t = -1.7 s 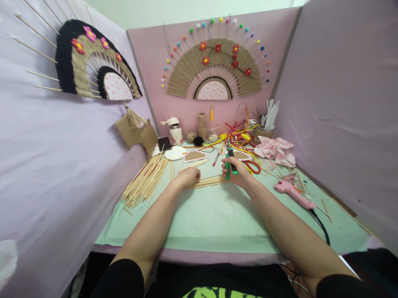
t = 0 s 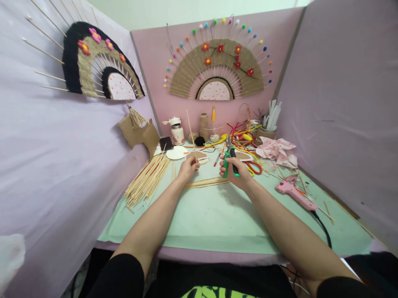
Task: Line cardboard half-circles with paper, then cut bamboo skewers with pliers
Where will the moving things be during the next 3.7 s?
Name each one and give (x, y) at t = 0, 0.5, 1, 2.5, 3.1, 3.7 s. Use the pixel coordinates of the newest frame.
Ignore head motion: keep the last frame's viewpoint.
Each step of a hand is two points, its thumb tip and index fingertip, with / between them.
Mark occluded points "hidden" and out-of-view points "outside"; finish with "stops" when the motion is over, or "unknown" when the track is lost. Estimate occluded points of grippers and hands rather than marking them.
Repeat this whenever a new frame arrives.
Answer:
green-handled cutting pliers: (229, 160) (228, 160) (226, 160) (219, 170) stops
bamboo skewer: (192, 137) (194, 137) (196, 138) (203, 150) stops
left hand: (200, 164)/(199, 164) (198, 164)/(199, 164) (197, 166)/(199, 166) (190, 165)/(193, 159) (187, 163)/(191, 157) (188, 162)/(190, 158)
right hand: (226, 159)/(224, 157) (225, 160)/(223, 158) (222, 162)/(221, 159) (213, 172)/(213, 169) (213, 172)/(213, 172) (212, 173)/(216, 173)

